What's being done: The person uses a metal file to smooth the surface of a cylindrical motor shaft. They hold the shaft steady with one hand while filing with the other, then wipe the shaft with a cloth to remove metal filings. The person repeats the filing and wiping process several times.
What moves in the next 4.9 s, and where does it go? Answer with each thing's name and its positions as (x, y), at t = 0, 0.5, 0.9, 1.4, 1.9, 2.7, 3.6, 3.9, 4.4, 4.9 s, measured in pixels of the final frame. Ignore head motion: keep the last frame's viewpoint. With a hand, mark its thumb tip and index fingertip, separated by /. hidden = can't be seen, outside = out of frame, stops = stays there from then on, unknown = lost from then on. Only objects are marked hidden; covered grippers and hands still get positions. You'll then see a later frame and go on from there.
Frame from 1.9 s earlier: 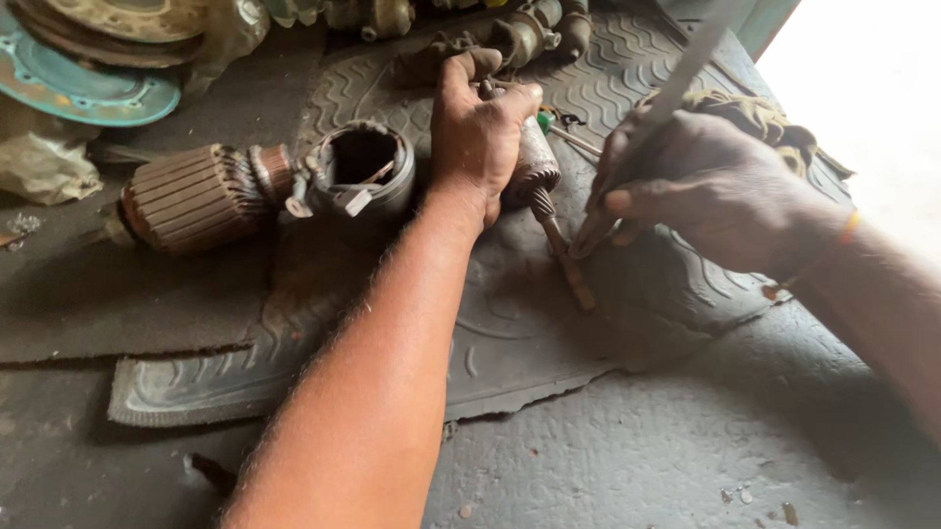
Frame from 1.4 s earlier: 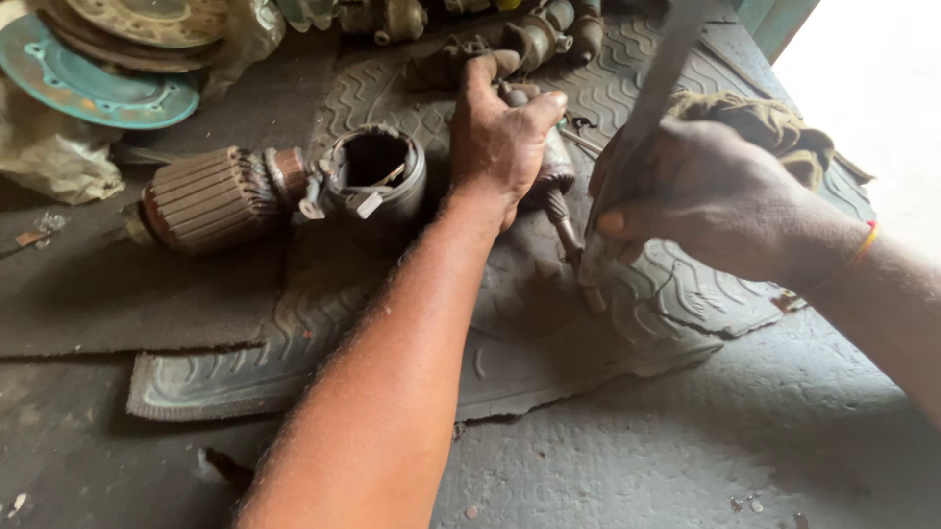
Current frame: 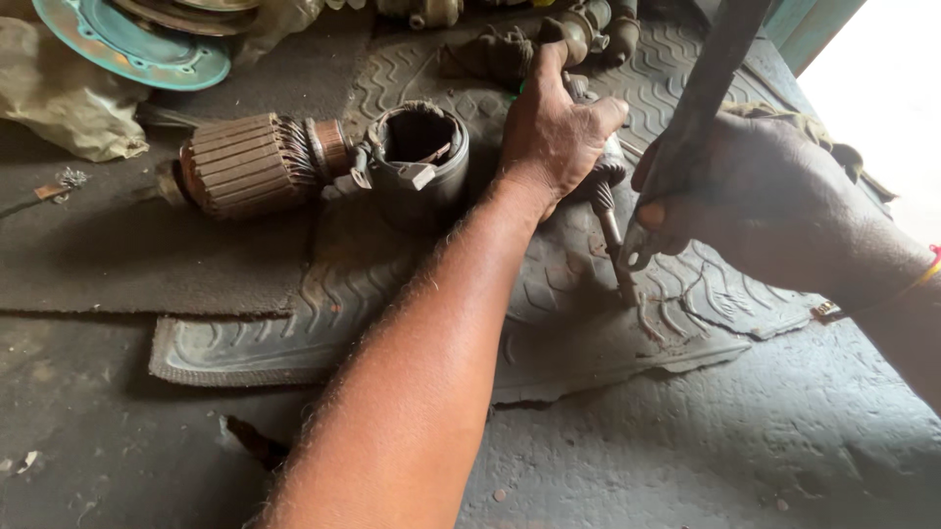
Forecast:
long flat metal file blade: (701, 97) (673, 104) (691, 104) (694, 107) (711, 99) (704, 100) (730, 85) (708, 102) (718, 99) (722, 100)
small silver motor armature with shaft: (600, 170) (602, 171) (598, 171) (582, 169) stops
left hand: (623, 104)/(584, 48) (629, 106)/(584, 52) (613, 105)/(579, 47) (591, 85)/(556, 42) (594, 74)/(549, 38) (575, 89)/(546, 46) (598, 90)/(559, 50) (595, 90)/(559, 50) stops
right hand: (650, 206)/(651, 186) (639, 217)/(642, 204) (641, 219)/(646, 208) (632, 220)/(642, 204) (648, 219)/(650, 195) (643, 225)/(645, 213) (651, 199)/(644, 187) (638, 213)/(635, 189) (652, 216)/(642, 211) (651, 223)/(640, 210)

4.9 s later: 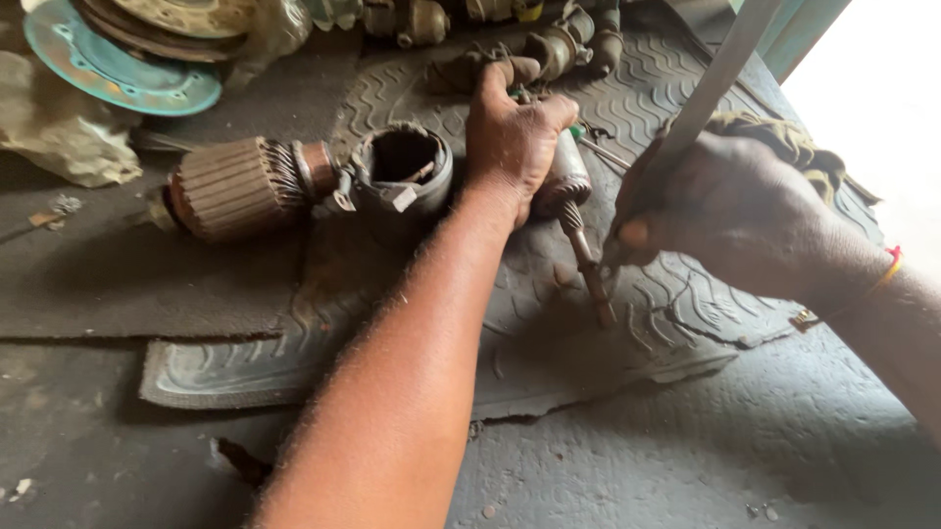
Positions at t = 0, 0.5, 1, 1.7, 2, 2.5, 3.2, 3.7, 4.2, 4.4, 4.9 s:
long flat metal file blade: (692, 116) (696, 117) (685, 120) (694, 109) (680, 121) (678, 120) (696, 115) (625, 113) (595, 127) (595, 123) (599, 84)
left hand: (570, 107)/(536, 67) (568, 104)/(520, 74) (563, 100)/(520, 68) (566, 104)/(520, 70) (564, 103)/(523, 68) (560, 104)/(519, 69) (548, 96)/(519, 66) (559, 101)/(529, 82) (556, 102)/(530, 90) (560, 105)/(534, 79) (550, 119)/(516, 74)
right hand: (630, 236)/(619, 223) (624, 239)/(625, 238) (620, 242)/(618, 238) (621, 238)/(630, 219) (615, 240)/(612, 222) (620, 247)/(616, 235) (623, 233)/(619, 216) (588, 234)/(580, 214) (584, 243)/(571, 211) (589, 237)/(573, 207) (590, 236)/(579, 196)

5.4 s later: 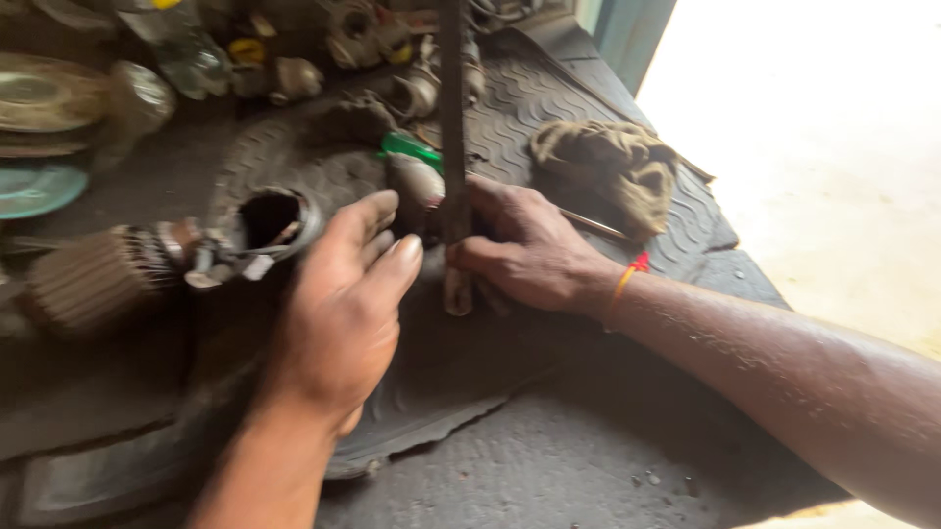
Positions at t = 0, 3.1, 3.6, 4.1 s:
right hand: (455, 252)/(433, 226) (458, 239)/(456, 224) (456, 239)/(450, 223) (457, 241)/(455, 229)

